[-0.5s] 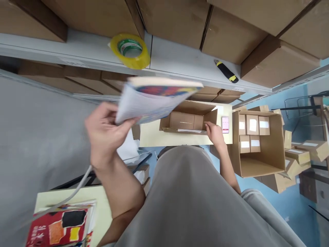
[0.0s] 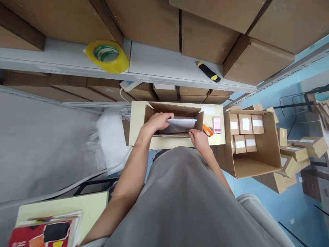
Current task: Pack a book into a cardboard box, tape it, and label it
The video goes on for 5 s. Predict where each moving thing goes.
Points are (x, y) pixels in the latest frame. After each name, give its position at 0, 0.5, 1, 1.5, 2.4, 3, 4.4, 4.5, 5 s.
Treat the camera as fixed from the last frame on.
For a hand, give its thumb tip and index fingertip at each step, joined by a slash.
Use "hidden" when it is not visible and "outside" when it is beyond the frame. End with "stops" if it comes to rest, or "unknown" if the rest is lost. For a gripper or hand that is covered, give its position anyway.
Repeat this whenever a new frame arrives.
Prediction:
blue book in plastic wrap: (178, 125) (178, 128) (171, 124) (171, 124) hidden hidden hidden hidden hidden
long cardboard box with white label: (174, 120) (173, 124) (174, 126) (175, 122) (174, 122) (166, 126) (160, 127) (157, 127) (162, 126)
orange and blue tape dispenser: (208, 130) (208, 130) (208, 130) (208, 130) (208, 130) (208, 130) (161, 129) (161, 129) (161, 122)
left hand: (166, 124)/(171, 122) (169, 129)/(173, 121) (165, 140)/(153, 123) (170, 127)/(161, 116) (156, 119)/(153, 115) (145, 128)/(142, 123) (134, 126)/(146, 124) (131, 125)/(141, 118) (151, 128)/(154, 119)
right hand: (190, 133)/(187, 133) (191, 133)/(188, 134) (190, 132)/(194, 124) (187, 133)/(190, 124) (193, 123)/(196, 122) (190, 123)/(191, 126) (160, 135)/(168, 132) (159, 135)/(168, 133) (160, 128)/(171, 127)

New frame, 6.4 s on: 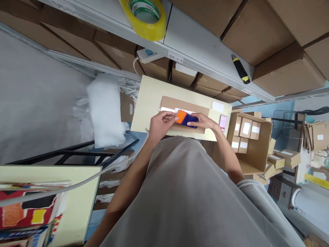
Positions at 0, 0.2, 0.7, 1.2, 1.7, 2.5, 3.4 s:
orange and blue tape dispenser: (187, 119) (185, 120) (185, 121) (187, 125) (199, 122) (190, 121) (193, 107)
left hand: (179, 117)/(175, 115) (176, 116)/(174, 116) (172, 117)/(173, 119) (170, 115)/(173, 109) (177, 129)/(178, 125) (178, 116)/(174, 117) (159, 107)/(154, 109)
right hand: (186, 124)/(190, 123) (185, 126)/(190, 123) (184, 126)/(187, 123) (185, 133)/(188, 127) (196, 127)/(196, 121) (190, 130)/(193, 125) (195, 112)/(201, 116)

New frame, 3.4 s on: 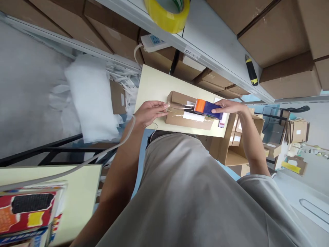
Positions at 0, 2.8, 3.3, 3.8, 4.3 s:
orange and blue tape dispenser: (208, 108) (221, 118) (221, 120) (222, 125) (222, 125)
left hand: (171, 106)/(165, 107) (169, 107)/(169, 108) (171, 108)/(168, 105) (174, 108)/(169, 108) (171, 105)/(168, 97)
right hand: (211, 114)/(212, 116) (211, 120)/(209, 119) (216, 119)/(214, 118) (210, 114)/(205, 116) (214, 114)/(212, 113)

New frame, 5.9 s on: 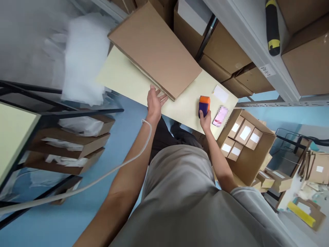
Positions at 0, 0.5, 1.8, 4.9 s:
orange and blue tape dispenser: (204, 107) (189, 107) (189, 124) (207, 90)
left hand: (155, 89)/(159, 88) (186, 117)/(184, 115) (169, 127)/(176, 122) unknown
right hand: (201, 110)/(202, 110) (188, 110)/(186, 111) (187, 132)/(188, 129) (206, 94)/(208, 92)

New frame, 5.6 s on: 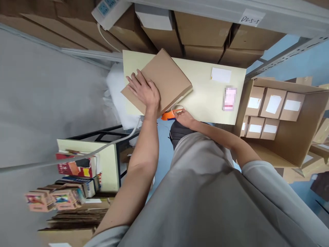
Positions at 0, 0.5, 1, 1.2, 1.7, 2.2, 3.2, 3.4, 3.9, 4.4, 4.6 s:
long cardboard box with white label: (158, 84) (159, 83) (155, 86) (153, 88) (153, 83) (162, 86) (163, 82) stops
orange and blue tape dispenser: (173, 114) (187, 103) (200, 92) (187, 107) (204, 104) (199, 100) (210, 94) stops
left hand: (148, 82)/(138, 71) (149, 82)/(139, 71) (148, 75)/(142, 68) (170, 75)/(157, 66) (182, 91)/(178, 76) (190, 104)/(191, 88) (174, 91)/(167, 83) (175, 93)/(168, 87) (175, 100)/(170, 91) stops

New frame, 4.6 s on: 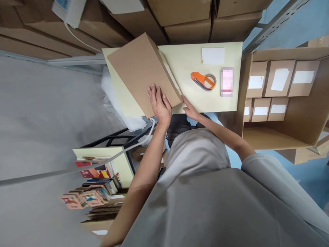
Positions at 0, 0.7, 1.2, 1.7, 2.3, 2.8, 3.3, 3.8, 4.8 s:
long cardboard box with white label: (145, 75) (144, 77) (152, 81) (144, 85) (145, 80) (152, 80) (153, 81) (152, 74) (130, 62)
left hand: (165, 94)/(159, 85) (157, 88)/(157, 81) (135, 26)/(143, 45) (118, 74)/(123, 82) unknown

